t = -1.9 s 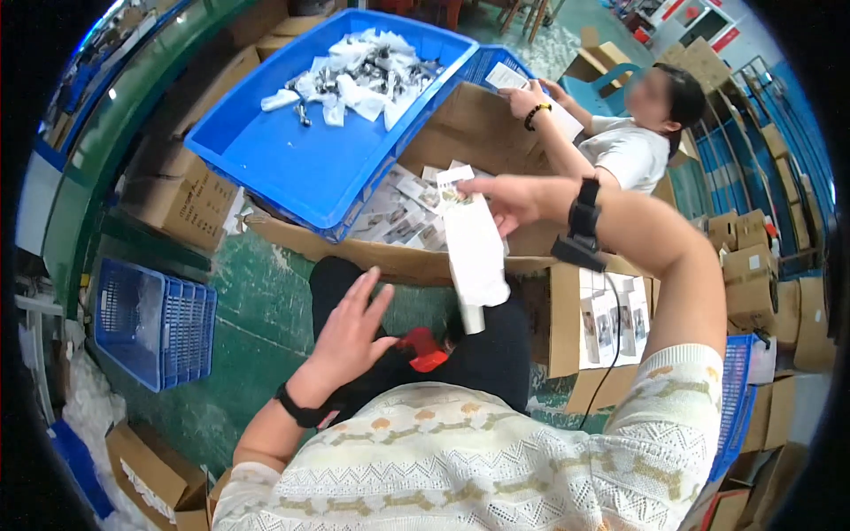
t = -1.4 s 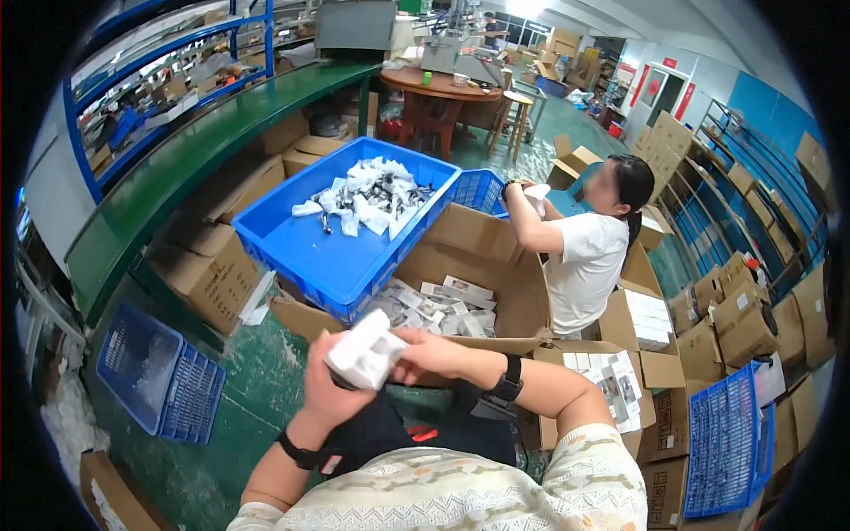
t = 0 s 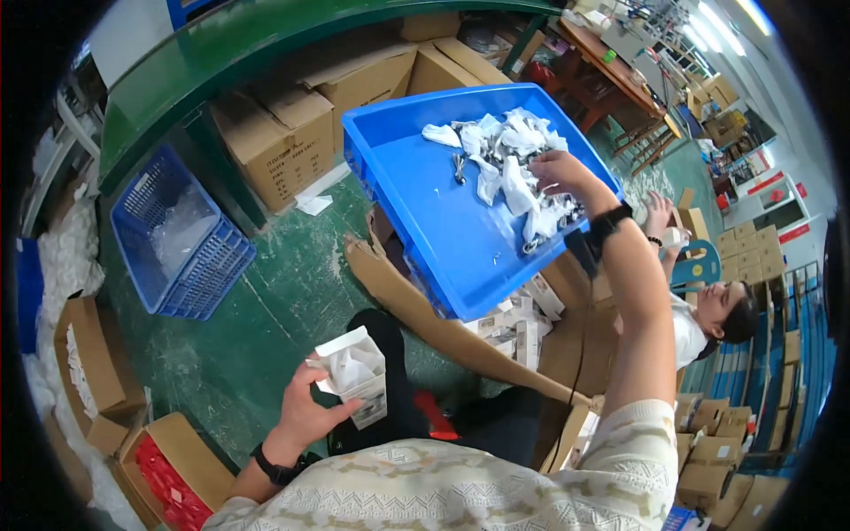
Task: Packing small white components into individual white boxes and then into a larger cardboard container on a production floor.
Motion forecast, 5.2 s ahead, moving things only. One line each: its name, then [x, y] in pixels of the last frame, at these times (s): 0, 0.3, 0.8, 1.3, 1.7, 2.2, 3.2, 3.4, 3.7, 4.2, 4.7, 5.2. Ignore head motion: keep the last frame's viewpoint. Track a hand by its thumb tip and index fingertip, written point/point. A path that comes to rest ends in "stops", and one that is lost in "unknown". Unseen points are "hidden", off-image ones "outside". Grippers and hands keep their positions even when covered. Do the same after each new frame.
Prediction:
small white printed product box: [356, 377] [362, 376] [359, 371] [375, 365] [408, 389] [418, 394] [418, 395] [410, 388] [410, 394] [414, 391] [407, 397] [404, 397]
bunch of white-wrapped components: hidden hidden [477, 166] [491, 178] [445, 377] [430, 402] [429, 416] [429, 419] [429, 423] [425, 393] hidden hidden
left hand: [359, 406]/[322, 377] [359, 399]/[323, 365] [351, 391]/[315, 356] [369, 400]/[336, 361] [404, 418]/[381, 383] [419, 425]/[398, 396] [425, 435]/[417, 397] [420, 432]/[406, 389] [418, 431]/[398, 394] [412, 424]/[411, 399] [408, 415]/[396, 390] [407, 416]/[400, 392]
right hand: [527, 167]/[530, 170] [506, 176]/[519, 181] [471, 165]/[482, 167] [486, 190]/[486, 188] [475, 394]/[462, 374] [466, 409]/[449, 398] [438, 416]/[429, 407] [433, 414]/[424, 410] [451, 422]/[430, 415] [459, 381]/[450, 353] [436, 407]/[425, 386] [431, 401]/[422, 396]

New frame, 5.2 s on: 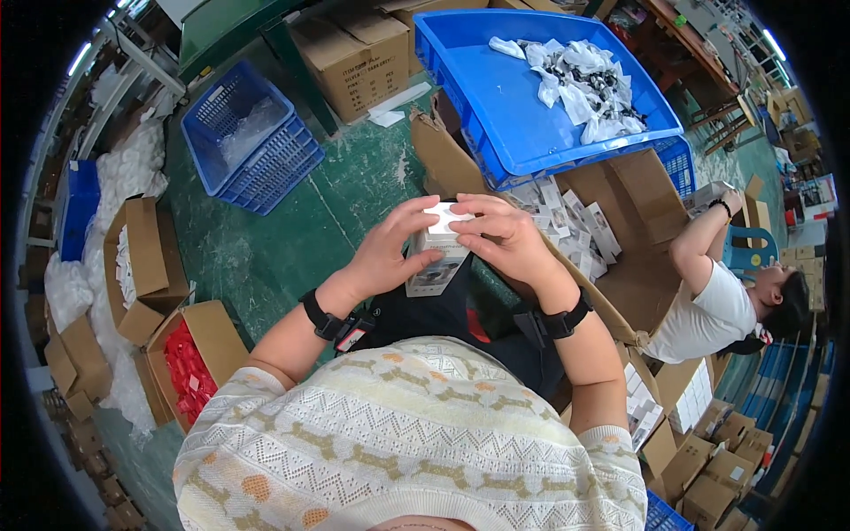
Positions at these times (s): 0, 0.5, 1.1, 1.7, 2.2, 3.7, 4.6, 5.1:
small white printed product box: [440, 247] [449, 257] [627, 408] [626, 413] hidden hidden hidden hidden
small white printed product box: hidden hidden hidden hidden [574, 198] [547, 233] [477, 252] [433, 221]
left hand: [437, 257]/[434, 221] [455, 273]/[467, 255] [518, 277]/[540, 255] [413, 278]/[424, 243] [402, 290]/[401, 246] [516, 280]/[531, 201] [463, 279]/[455, 238] [431, 252]/[406, 213]
right hand: [465, 241]/[455, 228] [470, 279]/[485, 227] [618, 448]/[615, 438] [691, 368]/[700, 356] [578, 212]/[580, 200] [543, 287]/[549, 236] [514, 270]/[506, 261] [600, 106]/[600, 104]

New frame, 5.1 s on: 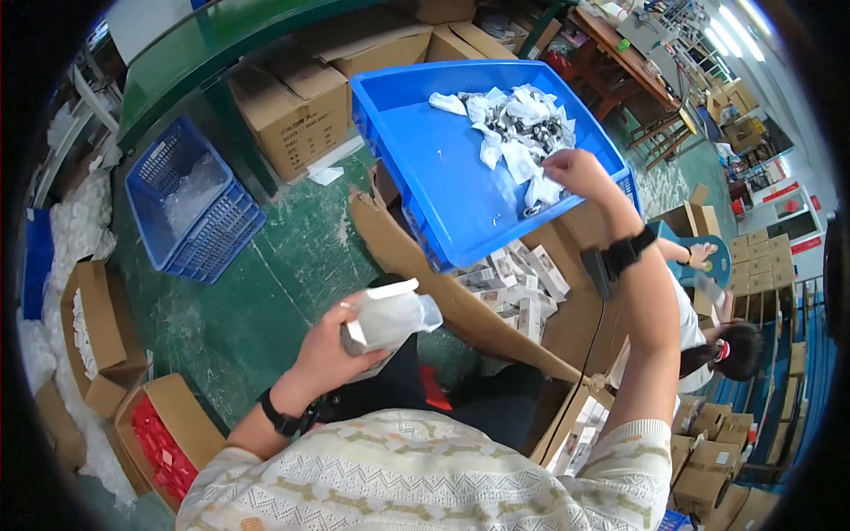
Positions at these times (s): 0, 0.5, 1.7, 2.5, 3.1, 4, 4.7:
small white printed product box: [382, 325] [355, 306] [361, 306] [389, 351] [398, 349] stops
bunch of white-wrapped components: hidden [519, 171] [498, 116] [404, 333] [410, 331] [408, 351] [402, 352]
left hand: [383, 356]/[354, 320] [359, 343]/[321, 301] [360, 339]/[326, 295] [399, 370]/[366, 331] [407, 372]/[381, 337] [409, 379]/[390, 344] [408, 379]/[390, 336]
right hand: [546, 171]/[546, 167] [518, 174]/[528, 174] [500, 125]/[491, 112] [412, 352]/[407, 322] [412, 344]/[405, 311] [418, 358]/[409, 342] [409, 358]/[403, 348]

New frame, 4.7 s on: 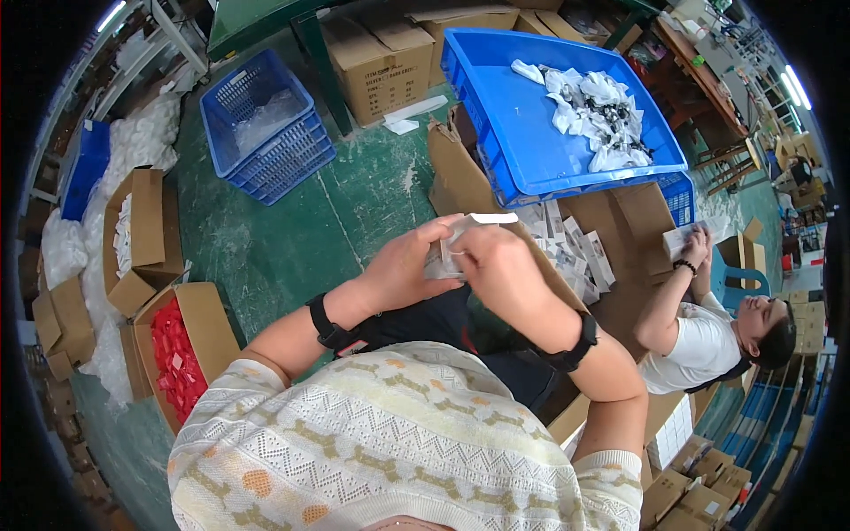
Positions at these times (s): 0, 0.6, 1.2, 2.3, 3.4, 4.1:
small white printed product box: [452, 251] [444, 244] [446, 247] [435, 254] [456, 258] [592, 429]
bunch of white-wrapped components: [456, 248] [454, 227] [451, 240] hidden hidden hidden
left hand: [452, 288]/[447, 232] [438, 274]/[420, 215] [438, 282]/[429, 230] [434, 274]/[439, 242] [441, 271]/[452, 233] [499, 268]/[521, 251]
right hand: [461, 256]/[457, 244] [474, 271]/[463, 242] [454, 244]/[472, 199] [458, 254]/[453, 224] [463, 273]/[480, 222] [585, 464]/[579, 456]

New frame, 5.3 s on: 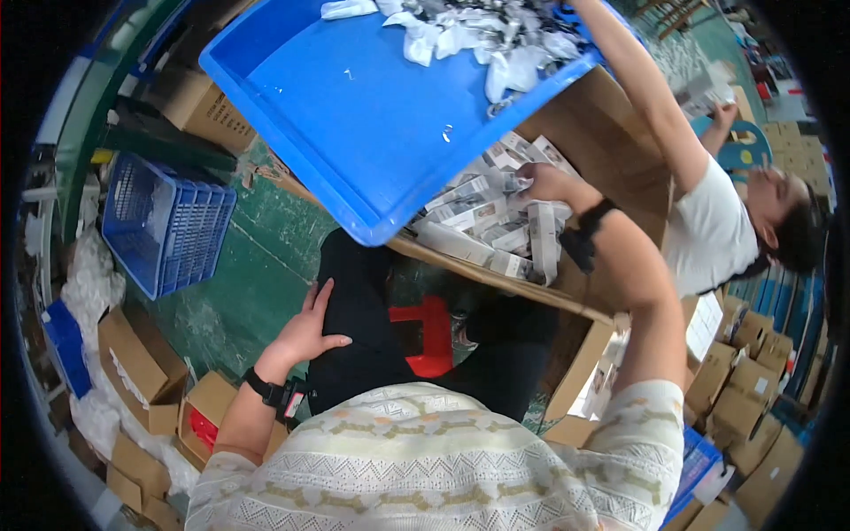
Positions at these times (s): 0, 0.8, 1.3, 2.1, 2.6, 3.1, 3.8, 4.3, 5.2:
small white printed product box: hidden hidden [585, 214] [355, 357] [299, 333] [263, 322] [266, 307] [279, 311] [309, 356]
bunch of white-wrapped components: hidden hidden hidden hidden hidden hidden [482, 41] [469, 20] [305, 333]
left hand: [346, 343]/[326, 280] [351, 344]/[332, 275] [376, 354]/[370, 300] [360, 384]/[331, 360] [310, 363]/[271, 334] [281, 357]/[241, 327] [281, 348]/[243, 313] [290, 350]/[255, 313] [329, 364]/[286, 350]
right hand: [517, 197]/[517, 172] [500, 201]/[492, 181] [571, 268]/[594, 208] [376, 340]/[393, 318] [522, 102]/[535, 98] [504, 72]/[522, 72] [484, 32]/[479, 23] [464, 28]/[461, 8] [301, 348]/[291, 313]

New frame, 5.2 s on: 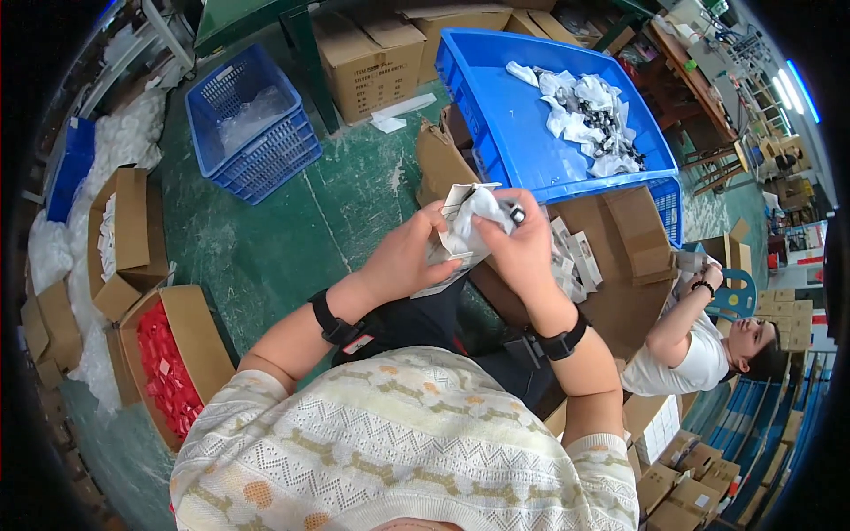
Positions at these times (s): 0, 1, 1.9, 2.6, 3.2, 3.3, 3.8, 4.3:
small white printed product box: [449, 246] [459, 244] [457, 243] [445, 253] [442, 256] [442, 257] [441, 260] [570, 347]
bunch of white-wrapped components: [483, 215] [466, 234] [462, 237] hidden hidden hidden hidden hidden
left hand: [454, 264]/[438, 229] [458, 275]/[447, 232] [449, 268]/[435, 218] [436, 260]/[437, 234] [438, 260]/[437, 217] [440, 262]/[445, 224] [426, 262]/[435, 245] [484, 273]/[513, 246]
right hand: [472, 224]/[482, 198] [467, 241]/[473, 231] [504, 244]/[501, 225] [464, 239]/[465, 209] [464, 248]/[461, 236] [468, 249]/[463, 237] [456, 265]/[449, 241] [591, 366]/[602, 343]

